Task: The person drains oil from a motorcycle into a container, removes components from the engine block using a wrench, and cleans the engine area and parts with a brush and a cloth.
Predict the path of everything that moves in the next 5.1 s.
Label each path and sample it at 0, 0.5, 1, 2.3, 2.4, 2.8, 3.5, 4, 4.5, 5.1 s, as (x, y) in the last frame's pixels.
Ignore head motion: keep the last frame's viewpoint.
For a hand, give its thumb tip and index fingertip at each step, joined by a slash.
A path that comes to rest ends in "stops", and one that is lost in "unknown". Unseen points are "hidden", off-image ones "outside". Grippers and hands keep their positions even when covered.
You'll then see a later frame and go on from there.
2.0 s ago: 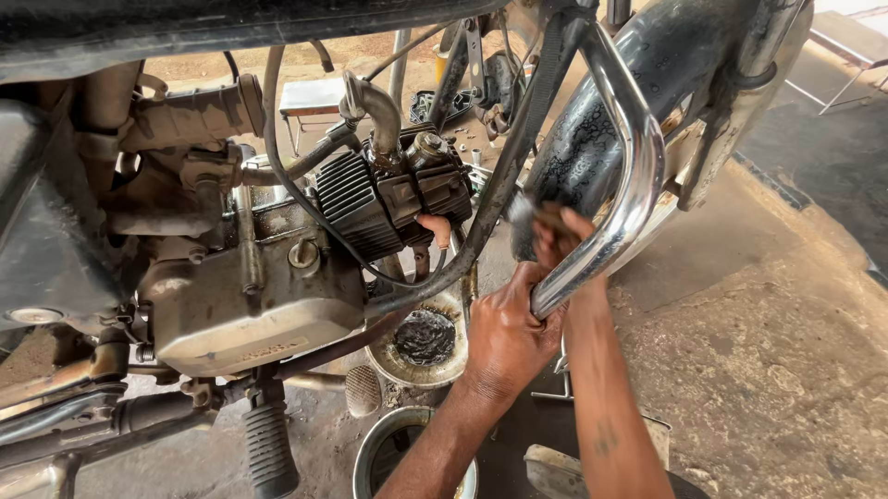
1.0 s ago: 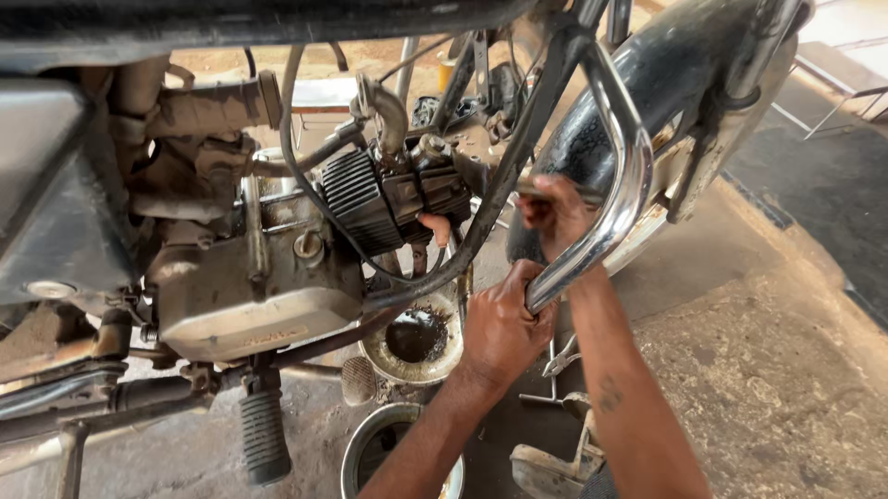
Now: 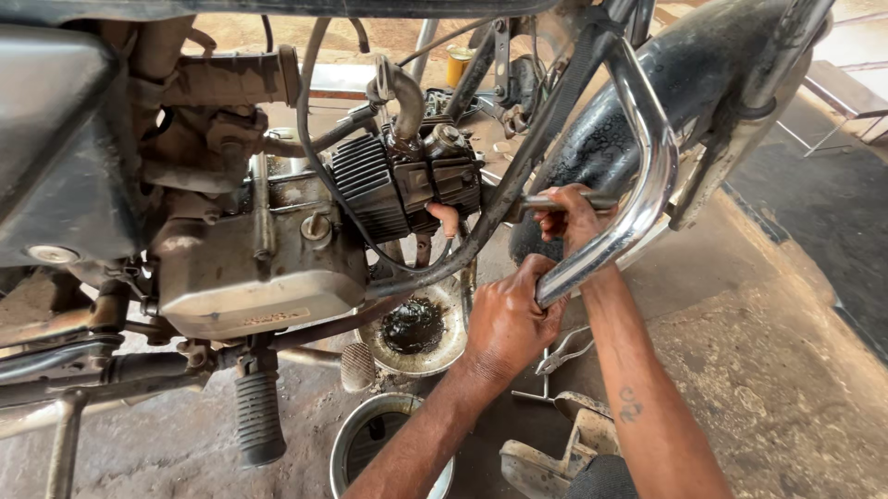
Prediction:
wooden-handled cleaning brush: (541, 202) (532, 203) (520, 243) (441, 335) (452, 335) (489, 197) (485, 143) (486, 136) (443, 172) (410, 122)
left hand: (563, 292)/(551, 272) (558, 287)/(547, 269) (569, 286)/(551, 253) (331, 366)/(318, 347) (335, 367)/(321, 350) (338, 370)/(324, 346) (331, 368)/(318, 345) (325, 368)/(310, 339) stops
right hand: (561, 181)/(552, 198) (556, 200)/(539, 205) (570, 238)/(546, 235) (435, 329)/(435, 324) (437, 331)/(433, 323) (466, 172)/(464, 183) (468, 145)/(471, 131) (470, 117)/(490, 119) (438, 176)/(435, 159) (404, 121)/(388, 113)

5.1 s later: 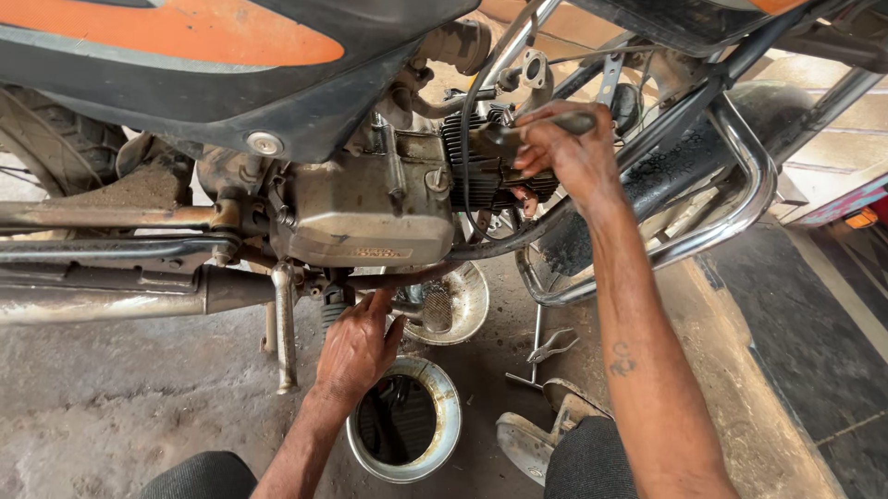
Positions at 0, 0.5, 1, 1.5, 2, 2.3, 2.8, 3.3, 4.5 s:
wooden-handled cleaning brush: (534, 130) (533, 119) (533, 264) (428, 292) (466, 305) (525, 295) (557, 226) (563, 226) (516, 277)
left hand: (398, 318)/(389, 285) (393, 320)/(391, 286) (396, 315)/(388, 292) (382, 303)/(375, 286) (378, 311)/(368, 291) (386, 312)/(376, 287) (391, 311)/(383, 284) (397, 313)/(388, 285) (388, 313)/(380, 275)
right hand: (530, 129)/(517, 119) (521, 129)/(527, 118) (526, 264)/(521, 255) (422, 303)/(420, 301) (458, 301)/(455, 304) (522, 286)/(510, 276) (547, 211)/(547, 209) (563, 209)/(555, 206) (504, 288)/(518, 269)

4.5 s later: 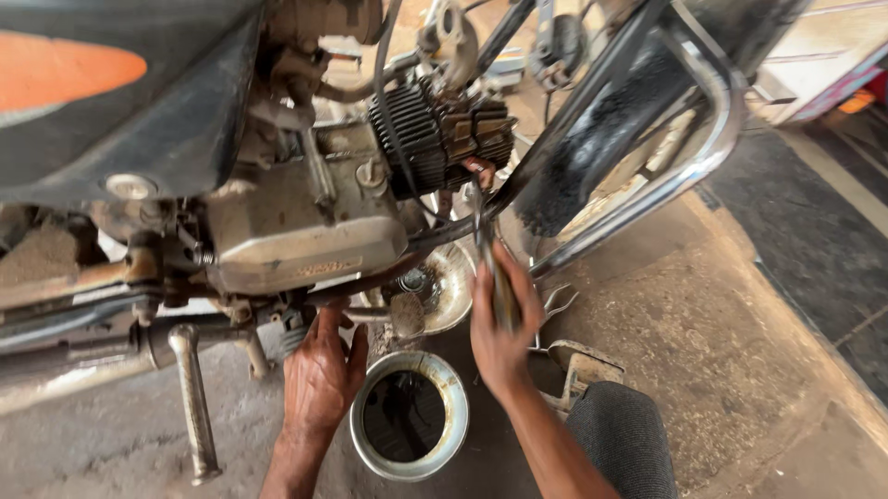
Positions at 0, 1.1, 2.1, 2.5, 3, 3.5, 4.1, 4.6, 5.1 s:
wooden-handled cleaning brush: (491, 263) (452, 301) (444, 206) (462, 194) (430, 231) (429, 227) (440, 249) (427, 289) (421, 287)
left hand: (359, 328)/(341, 289) (344, 330)/(326, 301) (349, 331)/(331, 297) (349, 329)/(331, 302) (349, 329)/(331, 297) (343, 327)/(329, 297) stops
right hand: (479, 279)/(491, 255) (439, 301)/(442, 291) (469, 197)/(460, 187) (487, 198)/(476, 188) (430, 237)/(429, 217) (432, 223)/(422, 210) (441, 242)/(434, 233) (422, 288)/(423, 288) (415, 287)/(418, 286)

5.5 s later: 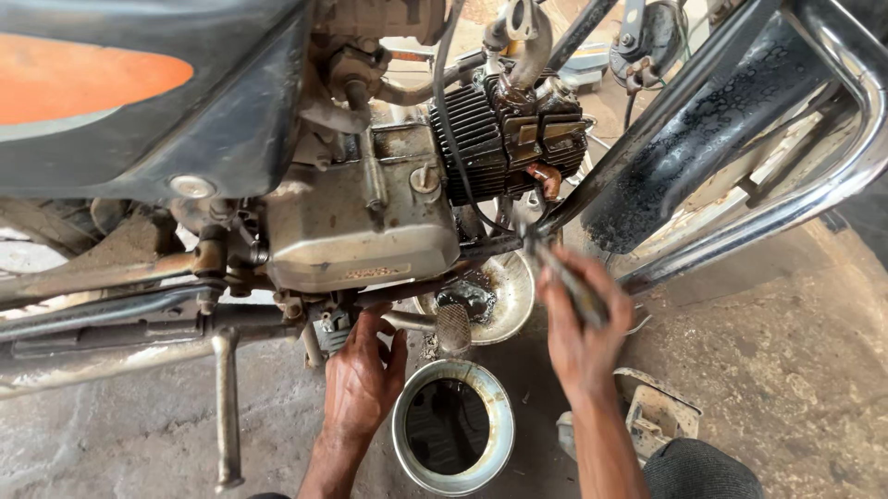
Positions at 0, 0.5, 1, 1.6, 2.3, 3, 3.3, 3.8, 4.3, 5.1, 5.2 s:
wooden-handled cleaning brush: (558, 269) (518, 220) (547, 209) (543, 295) (492, 247) (492, 246) (486, 256) (484, 278) (471, 297) (522, 273) (515, 257)
right hand: (550, 279)/(552, 260) (506, 218)/(501, 206) (561, 211)/(556, 199) (544, 293)/(527, 283) (505, 249)/(501, 247) (510, 247)/(504, 251) (501, 253)/(495, 247) (514, 292)/(504, 287) (469, 299)/(469, 293) (541, 289)/(534, 284) (537, 263)/(531, 261)

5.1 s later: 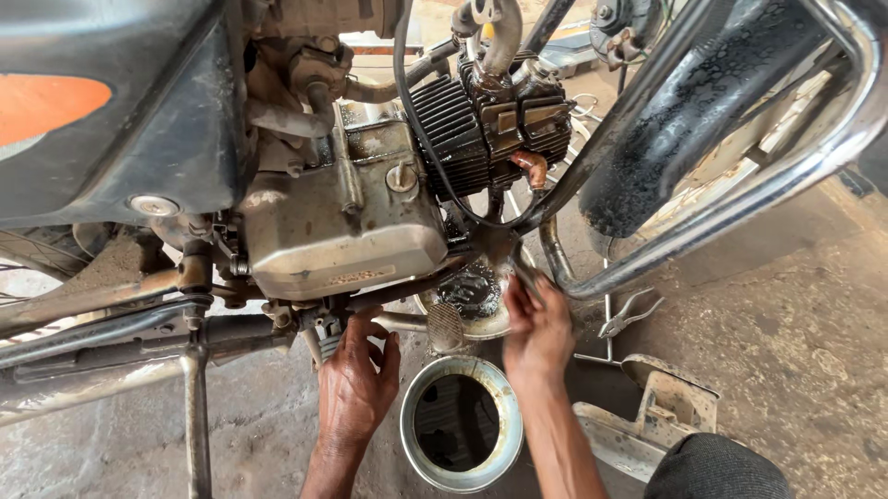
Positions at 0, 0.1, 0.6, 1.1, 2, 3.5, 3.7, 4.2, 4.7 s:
wooden-handled cleaning brush: (516, 270) (508, 254) (505, 257) (505, 260) (498, 254) (484, 294) (513, 314) (529, 194) (572, 196)
right hand: (536, 286)/(529, 281) (531, 259)/(525, 257) (519, 249)/(511, 250) (528, 255)/(521, 257) (514, 258)/(508, 253) (475, 294)/(478, 294) (508, 317)/(509, 304) (510, 191)/(524, 169) (565, 203)/(570, 181)

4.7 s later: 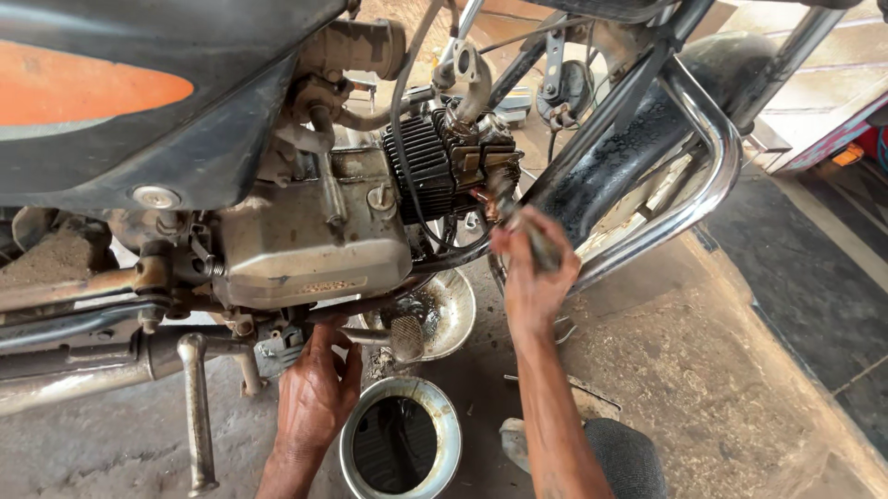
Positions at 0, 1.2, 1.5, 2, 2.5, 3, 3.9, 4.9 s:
wooden-handled cleaning brush: (524, 226) (503, 130) (505, 125) (534, 145) (543, 113) (534, 118) (565, 130) (460, 362)
left hand: (355, 351)/(343, 320) (353, 355)/(340, 323) (348, 352)/(336, 323) (346, 352)/(333, 319) (353, 353)/(338, 322) (356, 354)/(343, 321) (355, 356)/(341, 327) (354, 368)/(341, 341)
right hand: (518, 231)/(523, 214) (497, 127)/(493, 122) (489, 124)/(489, 121) (531, 143)/(530, 133) (545, 101)/(544, 99) (518, 117)/(533, 106) (560, 124)/(575, 117) (461, 353)/(459, 351)

